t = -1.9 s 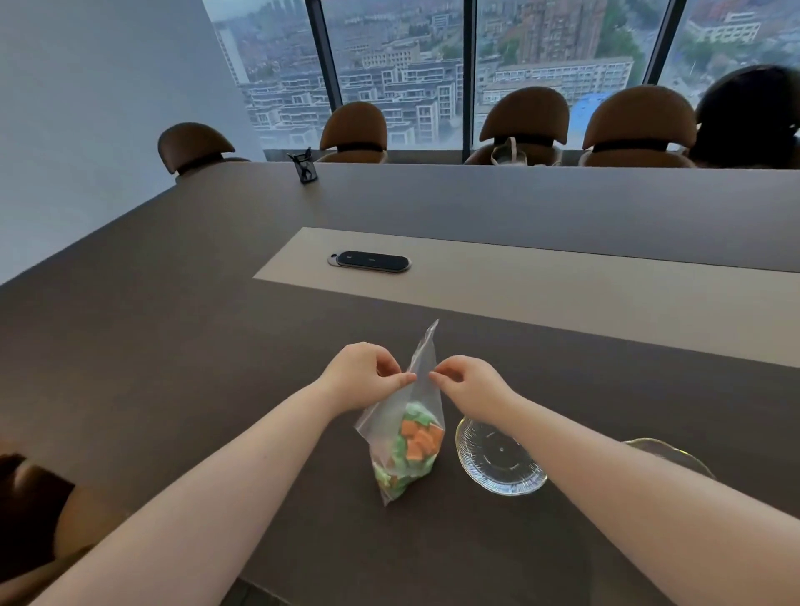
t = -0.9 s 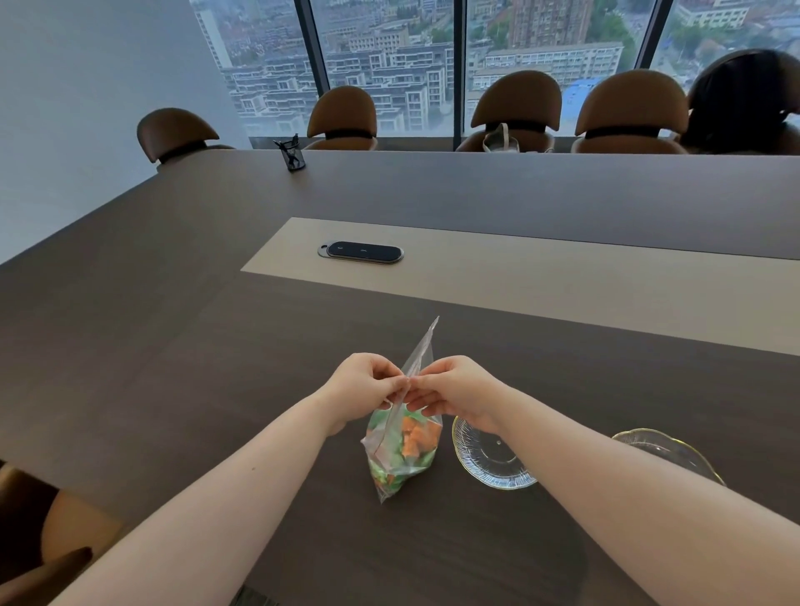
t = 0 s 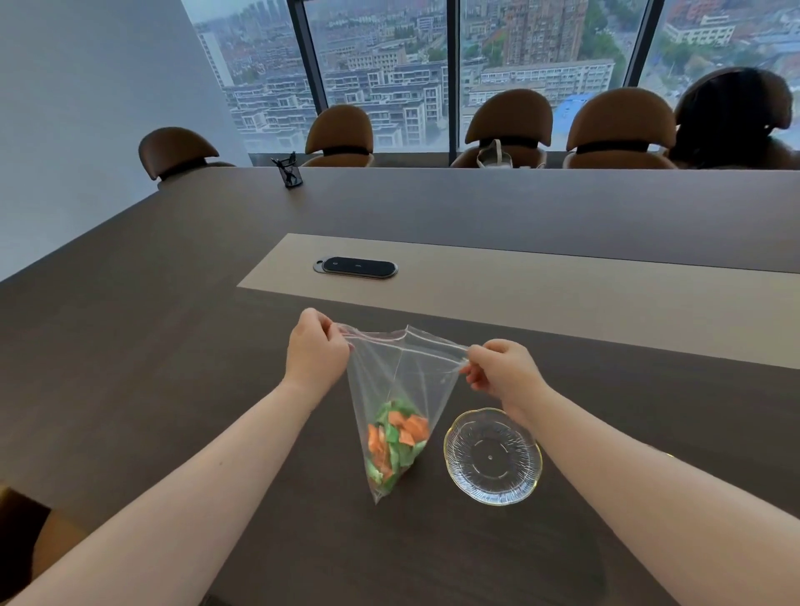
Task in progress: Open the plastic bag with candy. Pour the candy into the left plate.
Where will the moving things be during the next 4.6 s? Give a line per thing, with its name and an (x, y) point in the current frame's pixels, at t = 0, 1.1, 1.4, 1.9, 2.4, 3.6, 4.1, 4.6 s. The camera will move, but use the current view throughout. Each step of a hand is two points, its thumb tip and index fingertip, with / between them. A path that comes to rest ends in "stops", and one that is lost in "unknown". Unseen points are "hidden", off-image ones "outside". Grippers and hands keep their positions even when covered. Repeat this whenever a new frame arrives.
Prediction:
clear plastic zip bag: (400, 400) (513, 380) (515, 367) (528, 400) (533, 419) (541, 407) (546, 390) (551, 396)
left hand: (331, 326)/(333, 328) (440, 273)/(450, 270) (446, 272)/(455, 271) (440, 375)/(439, 381) (454, 425)/(456, 433) (472, 403)/(483, 409) (463, 388)/(477, 393) (462, 376)/(479, 381)
right hand: (470, 358)/(474, 365) (518, 389)/(484, 402) (563, 378)/(510, 379) (592, 370)/(595, 383) (583, 386)/(604, 384) (560, 351)/(582, 350) (573, 341)/(598, 340) (602, 357)/(628, 355)

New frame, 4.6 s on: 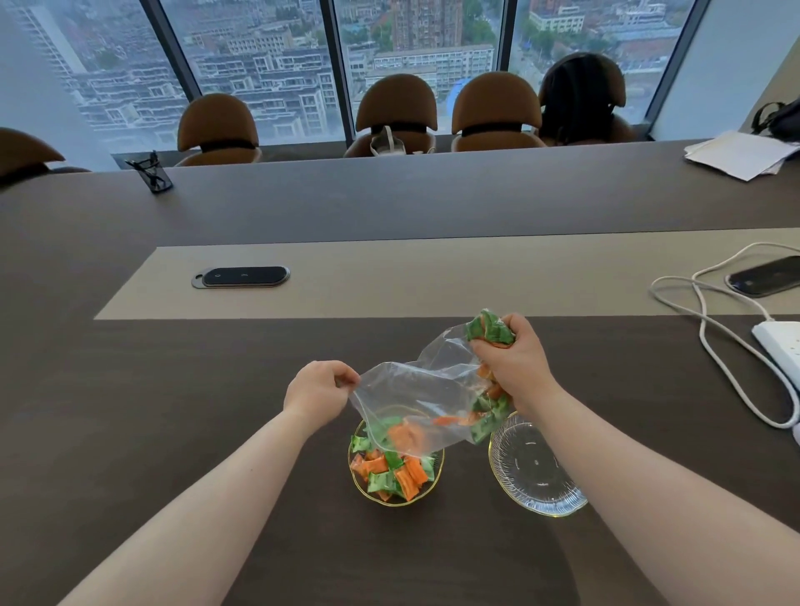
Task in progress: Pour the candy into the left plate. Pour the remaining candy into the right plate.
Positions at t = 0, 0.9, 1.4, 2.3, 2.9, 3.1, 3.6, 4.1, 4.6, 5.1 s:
clear plastic zip bag: (431, 390) (496, 389) (570, 408) (549, 416) (552, 411) (553, 410) (557, 416) (559, 396) (459, 351) (277, 339)
left hand: (348, 384)/(364, 387) (416, 361)/(431, 359) (492, 400)/(508, 402) (603, 372)/(570, 334) (568, 353)/(579, 354) (557, 353)/(568, 356) (534, 349)/(536, 352) (505, 335)/(512, 339) (376, 288)/(377, 287) (146, 292)/(153, 288)
right hand: (471, 342)/(492, 337) (578, 353)/(602, 351) (649, 359)/(681, 361) (589, 373)/(589, 330) (647, 394)/(641, 392) (663, 392)/(660, 392) (654, 368)/(645, 370) (642, 344)/(630, 343) (528, 301)/(522, 297) (296, 279)/(304, 284)

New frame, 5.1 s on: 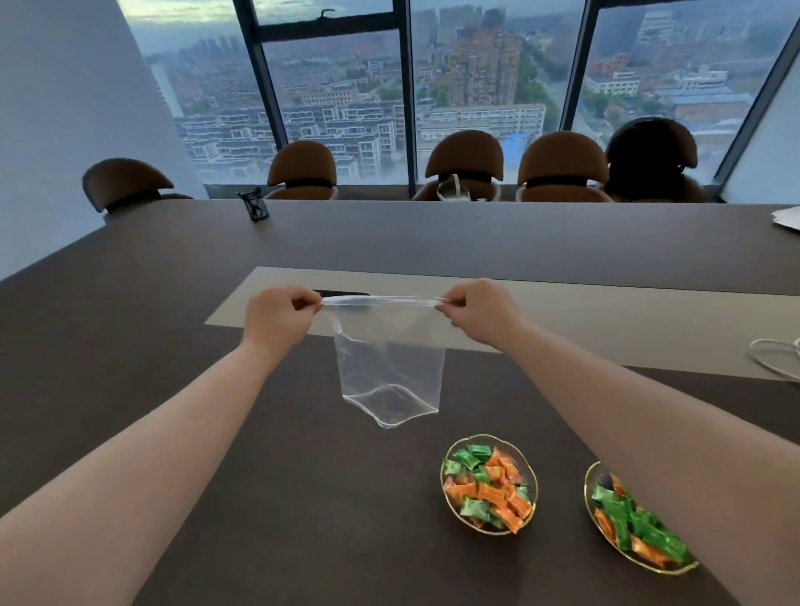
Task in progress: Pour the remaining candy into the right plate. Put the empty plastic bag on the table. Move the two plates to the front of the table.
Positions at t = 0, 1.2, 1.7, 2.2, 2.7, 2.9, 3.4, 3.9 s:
clear plastic zip bag: (389, 356) (368, 452) (364, 447) stops
gold-rimmed glass plate: (489, 485) (489, 485) (489, 485) (489, 485) (489, 485) (495, 459) (520, 347) (518, 314)
gold-rimmed glass plate: (642, 519) (642, 519) (642, 519) (642, 519) (639, 510) (632, 472) (625, 352) (612, 324)
left hand: (316, 301)/(318, 298) (283, 510)/(295, 508) (366, 465)/(367, 457) (460, 450)/(451, 426) (445, 455)/(453, 457) (447, 442)/(460, 446) (484, 362)/(492, 356) (492, 331)/(492, 327)
right hand: (439, 302)/(440, 307) (410, 527)/(401, 510) (468, 466)/(454, 460) (659, 473)/(644, 451) (677, 499)/(677, 499) (677, 474)/(674, 476) (658, 377)/(657, 372) (638, 352)/(633, 343)

